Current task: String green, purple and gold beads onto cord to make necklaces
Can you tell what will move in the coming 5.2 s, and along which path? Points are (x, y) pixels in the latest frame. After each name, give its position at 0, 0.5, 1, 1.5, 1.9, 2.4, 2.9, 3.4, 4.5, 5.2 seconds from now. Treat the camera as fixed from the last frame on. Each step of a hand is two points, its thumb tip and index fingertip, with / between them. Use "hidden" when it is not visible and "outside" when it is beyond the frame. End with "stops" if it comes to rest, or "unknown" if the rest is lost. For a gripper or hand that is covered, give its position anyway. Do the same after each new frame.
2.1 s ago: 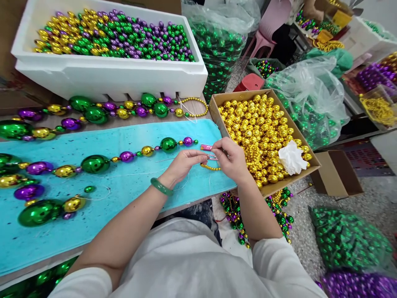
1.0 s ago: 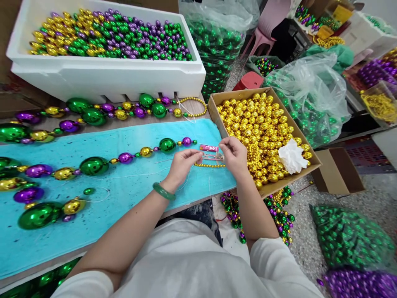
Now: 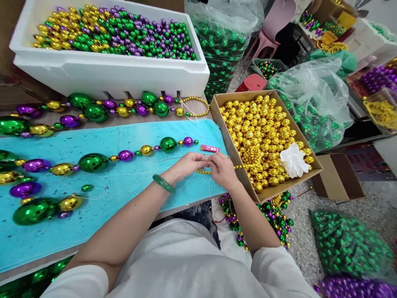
strand of small gold beads: (207, 172) (207, 173) (210, 170) (233, 166) (233, 168) (232, 168) (211, 171) (210, 176) (211, 162) (188, 176)
left hand: (213, 165)/(209, 166) (210, 163)/(204, 165) (206, 163)/(203, 164) (205, 159)/(203, 163) (203, 157)/(202, 160) (203, 156)/(200, 158) (205, 159)/(202, 160) (206, 163)/(202, 164) (178, 165)/(173, 163) (123, 186)/(122, 188)
right hand: (210, 161)/(207, 165) (208, 159)/(206, 162) (205, 159)/(206, 163) (206, 158)/(207, 161) (203, 158)/(204, 162) (204, 159)/(200, 159) (212, 153)/(211, 156) (216, 146)/(217, 150) (233, 163)/(231, 163) (232, 171)/(225, 168)

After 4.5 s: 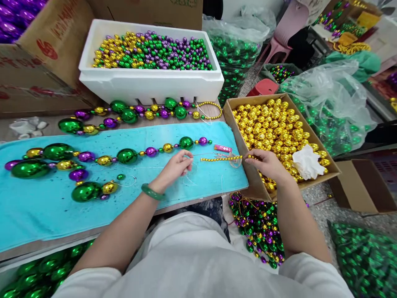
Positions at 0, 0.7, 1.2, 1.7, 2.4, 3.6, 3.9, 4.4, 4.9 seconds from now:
strand of small gold beads: (225, 158) (203, 171) (207, 173) (201, 173) (196, 174) (196, 173) (197, 174) stops
left hand: (196, 159)/(192, 158) (149, 176)/(148, 178) unknown
right hand: (246, 160)/(243, 161) (243, 169)/(237, 166) (240, 167)/(233, 165) (230, 172)/(227, 169) (228, 170)/(226, 172) (230, 167)/(227, 169) (241, 175)/(238, 179) (245, 169)/(242, 171) (243, 168)/(240, 168)

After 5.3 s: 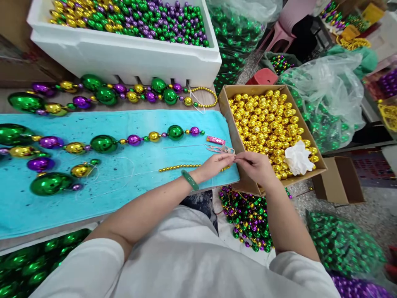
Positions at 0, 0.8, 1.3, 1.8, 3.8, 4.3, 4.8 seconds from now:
strand of small gold beads: (189, 166) (200, 168) (194, 166) (193, 165) (169, 169) stops
left hand: (234, 159)/(237, 163) (220, 155)/(219, 160) (166, 162)/(167, 164) (149, 169)/(152, 170) (96, 174)/(88, 162) (97, 176)/(98, 169) (107, 179)/(110, 174)
right hand: (238, 159)/(233, 161) (264, 145)/(266, 139) (227, 158)/(227, 160) (234, 153)/(234, 156) unknown

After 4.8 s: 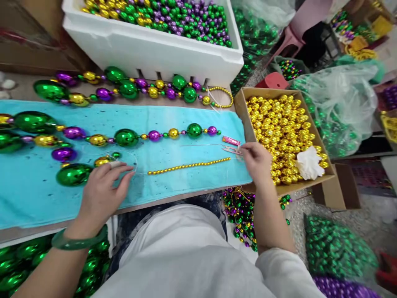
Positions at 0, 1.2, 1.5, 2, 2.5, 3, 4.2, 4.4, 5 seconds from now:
strand of small gold beads: (189, 166) (197, 164) (197, 165) (196, 164) (198, 164) (194, 164) (200, 164) (197, 165) (191, 165)
left hand: (132, 173)/(133, 169) (152, 174)/(156, 170) (147, 173)/(151, 170) (151, 176)/(152, 168) (151, 173)/(153, 170) (93, 165)/(94, 163) (161, 169)/(162, 165) (174, 171)/(174, 165) (182, 169)/(183, 165)
right hand: (240, 151)/(237, 150) (231, 159)/(231, 158) stops

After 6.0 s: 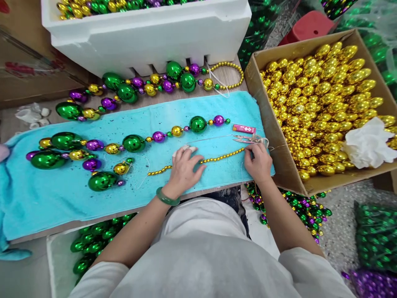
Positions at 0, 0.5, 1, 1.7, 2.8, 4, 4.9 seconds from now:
strand of small gold beads: (202, 161) (207, 160) (210, 160) (193, 163) (200, 161) (189, 163) (207, 161)
left hand: (203, 165)/(202, 160) (207, 163)/(208, 157) (214, 163)/(213, 157) (222, 159)/(221, 157) (234, 153)/(233, 151) (241, 157)/(241, 155) (208, 152)/(204, 154)
right hand: (247, 150)/(245, 150) (247, 150)/(245, 150) (247, 150)/(245, 150) (247, 150)/(245, 151) (247, 150)/(243, 151) (241, 157)/(234, 155) (300, 147)/(297, 148)

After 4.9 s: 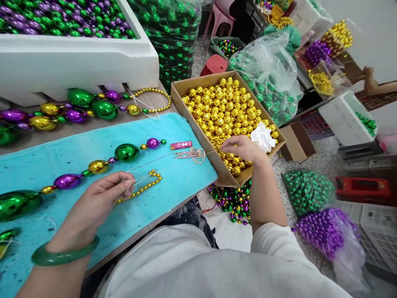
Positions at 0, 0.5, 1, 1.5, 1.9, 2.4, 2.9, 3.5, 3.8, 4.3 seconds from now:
strand of small gold beads: (138, 192) (92, 217) (104, 213) (104, 212) (95, 216) stops
metal thread snips: (187, 155) (187, 155) (186, 155) (186, 150) (189, 161) (181, 175) (180, 176) (183, 178) (182, 178) (180, 177)
short piece of gold bead strand: (155, 175) (268, 128) hidden hidden hidden hidden hidden hidden hidden hidden
left hand: (138, 181)/(136, 185) (168, 182)/(166, 185) (166, 181)/(166, 182) (168, 176)/(167, 178) (168, 169)/(166, 172) (171, 170)/(171, 172) (171, 171)/(172, 173) (172, 172)/(173, 172) (171, 173)/(173, 174) (170, 174)/(175, 179)
right hand: (221, 152)/(220, 153) (286, 86)/(280, 87) (194, 155)/(196, 159) (189, 151)/(188, 152) (184, 169)/(186, 163) (180, 176)/(176, 184) stops

